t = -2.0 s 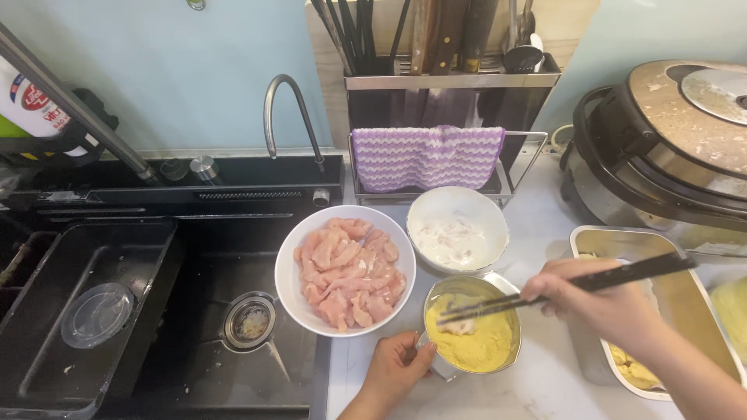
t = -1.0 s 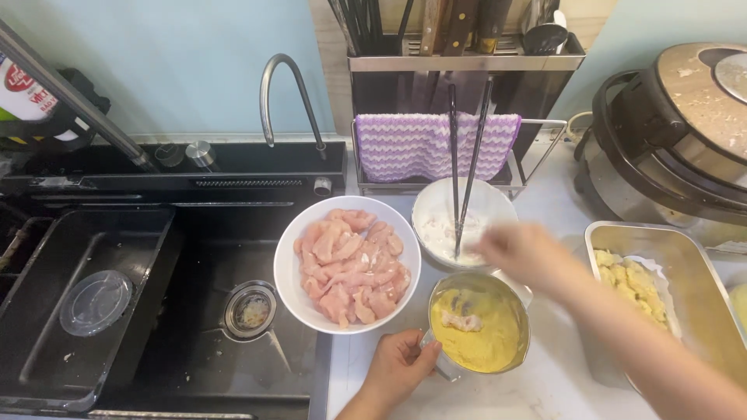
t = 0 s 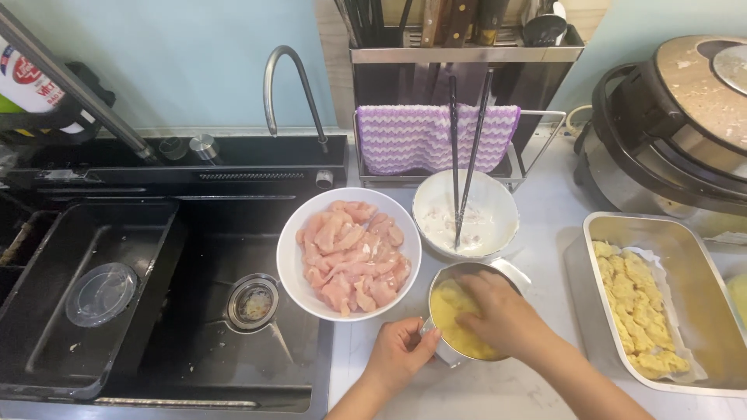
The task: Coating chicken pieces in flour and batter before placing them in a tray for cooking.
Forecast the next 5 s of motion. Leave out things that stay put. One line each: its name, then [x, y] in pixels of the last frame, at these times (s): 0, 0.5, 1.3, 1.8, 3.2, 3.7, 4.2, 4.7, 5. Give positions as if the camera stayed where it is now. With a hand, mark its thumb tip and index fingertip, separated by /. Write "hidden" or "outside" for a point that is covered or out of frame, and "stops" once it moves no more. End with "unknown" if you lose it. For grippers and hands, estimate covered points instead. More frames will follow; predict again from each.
pair of black chopsticks: [465, 161] [465, 161] [465, 161] [465, 161] [465, 161] [465, 161] [465, 161] [464, 163] [553, 170]
battered chicken strip: hidden hidden hidden hidden [463, 297] [638, 248] hidden hidden hidden
right hand: [466, 320]/[455, 282] [469, 325]/[449, 301] [466, 323]/[447, 294] [466, 323]/[444, 305] [466, 307]/[449, 290] [637, 241]/[619, 229] [642, 215]/[623, 207] [457, 164]/[462, 174] [512, 168]/[514, 183]

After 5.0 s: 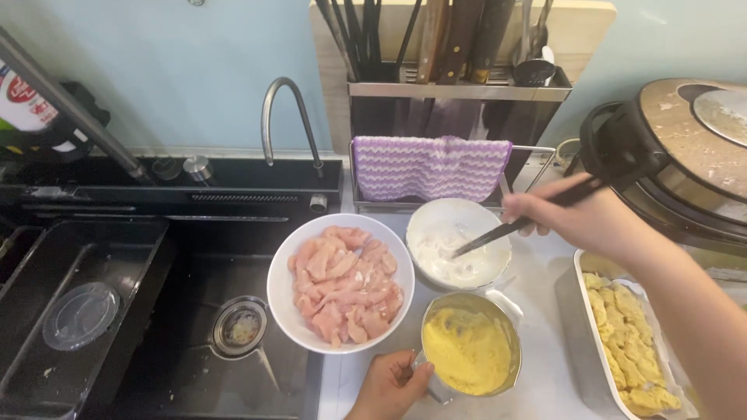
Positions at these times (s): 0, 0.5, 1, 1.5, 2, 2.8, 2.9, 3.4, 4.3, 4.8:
pair of black chopsticks: [546, 207] [541, 253] [589, 236] [562, 252] [601, 237] [639, 236] [633, 241] [581, 312] [451, 193] [451, 193]
battered chicken strip: hidden hidden hidden hidden [466, 231] [493, 221] [488, 231] [455, 344] [456, 339] hidden
left hand: [427, 372]/[430, 377] [427, 377]/[425, 388] [426, 375]/[419, 390] [427, 377]/[425, 387] [428, 377]/[428, 383] [431, 374]/[432, 383] [430, 374]/[431, 382] [430, 375]/[427, 385] [431, 375]/[424, 388] [430, 375]/[420, 391]
right hand: [507, 205]/[508, 220] [534, 227]/[510, 252] [553, 227]/[548, 239] [558, 224]/[532, 248] [623, 205]/[587, 229] [684, 205]/[639, 229] [705, 207]/[654, 240] [553, 294]/[536, 310] [463, 248]/[477, 254] [460, 360]/[452, 352]

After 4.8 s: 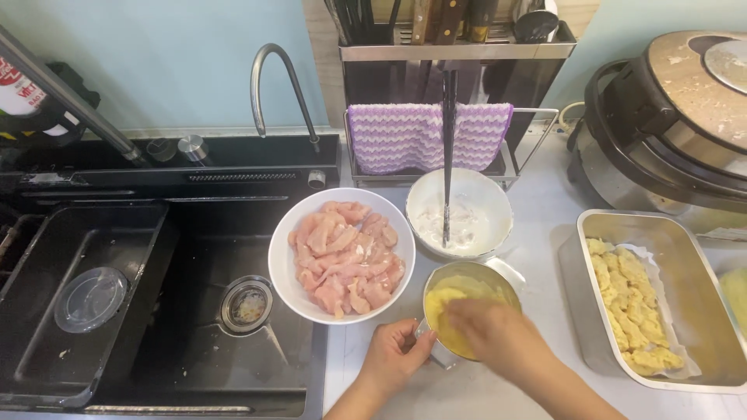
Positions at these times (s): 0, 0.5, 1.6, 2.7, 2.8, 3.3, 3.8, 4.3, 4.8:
battered chicken strip: hidden hidden hidden hidden hidden [456, 312] [465, 301] [586, 255] hidden
left hand: [431, 339]/[422, 354] [432, 340]/[425, 353] [432, 341]/[425, 353] [433, 342]/[428, 355] [433, 342]/[426, 355] [434, 343]/[421, 358] [431, 344]/[425, 351] [425, 336]/[428, 340] [429, 336]/[432, 335]
right hand: [460, 323]/[453, 316] [460, 324]/[441, 289] [458, 319]/[439, 298] [459, 323]/[441, 298] [460, 320]/[440, 298] [459, 321]/[444, 300] [471, 298]/[447, 286] [581, 260]/[560, 244] [653, 261]/[644, 252]

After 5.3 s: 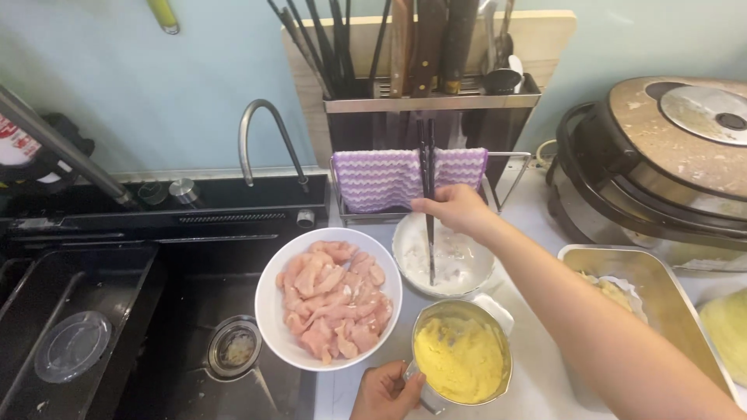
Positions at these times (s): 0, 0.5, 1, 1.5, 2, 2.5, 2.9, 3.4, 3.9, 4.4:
pair of black chopsticks: [428, 201] [528, 262] [529, 239] [553, 233] [583, 219] [559, 265] [570, 251] [532, 277] [546, 261] [538, 251]
battered chicken strip: hidden hidden [432, 250] [433, 246] [444, 219] [438, 267] [440, 265] [440, 265] [432, 259] [423, 246]
right hand: [418, 206]/[425, 215] [484, 277]/[487, 270] [506, 232]/[493, 245] [568, 204]/[544, 231] [620, 188]/[589, 216] [517, 269]/[515, 266] [576, 220]/[548, 251] [504, 267]/[498, 276] [523, 252]/[511, 257] [559, 225]/[527, 244]

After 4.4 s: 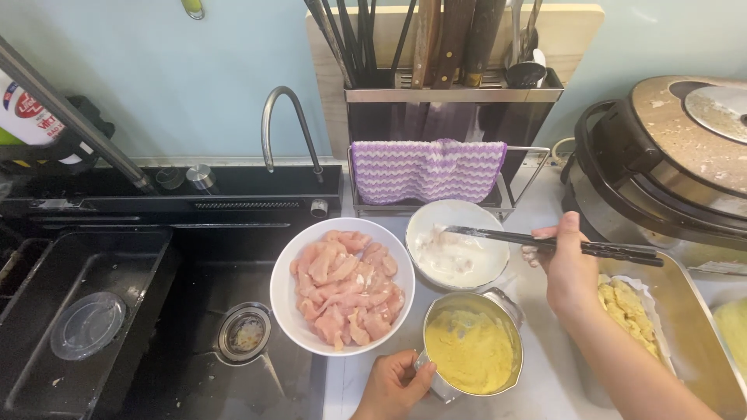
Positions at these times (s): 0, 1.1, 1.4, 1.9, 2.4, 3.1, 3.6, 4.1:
pair of black chopsticks: [552, 244] [616, 236] [626, 240] [585, 296] [526, 207] [457, 192] stops
battered chicken strip: [437, 236] [478, 221] [487, 225] [468, 341] [460, 340] [460, 340] hidden hidden
right hand: [575, 217]/[542, 236] [643, 206]/[606, 226] [655, 206]/[615, 229] [547, 284]/[548, 313] [501, 170]/[503, 217] [460, 340]/[474, 372] [458, 345]/[457, 316] [462, 355]/[443, 332]

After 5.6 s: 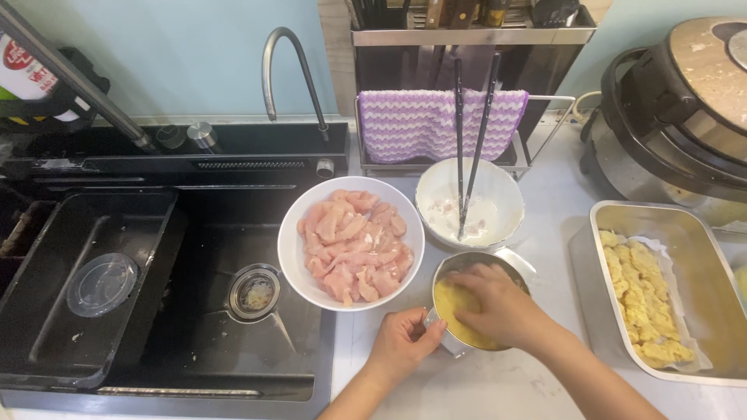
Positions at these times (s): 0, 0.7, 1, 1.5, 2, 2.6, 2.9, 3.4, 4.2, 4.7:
pair of black chopsticks: [469, 147] [469, 147] [469, 147] [469, 147] [469, 147] [469, 147] [469, 147] [469, 147] [547, 226] [583, 192]
battered chicken strip: hidden hidden hidden [457, 302] [456, 297] [562, 264] [687, 309] hidden hidden hidden
left hand: [441, 329]/[433, 341] [441, 329]/[434, 341] [442, 329]/[432, 343] [443, 329]/[431, 344] [442, 330]/[432, 345] [434, 317]/[438, 323] [437, 319]/[440, 323] [439, 322]/[441, 326] [436, 321]/[436, 327] [436, 321]/[435, 330]
right hand: [463, 312]/[449, 285] [467, 310]/[447, 285] [465, 310]/[448, 283] [468, 312]/[453, 287] [469, 302]/[455, 286] [557, 279]/[543, 249] [687, 301]/[683, 294] [541, 173]/[534, 173] [508, 229]/[503, 217] [586, 157]/[557, 190]

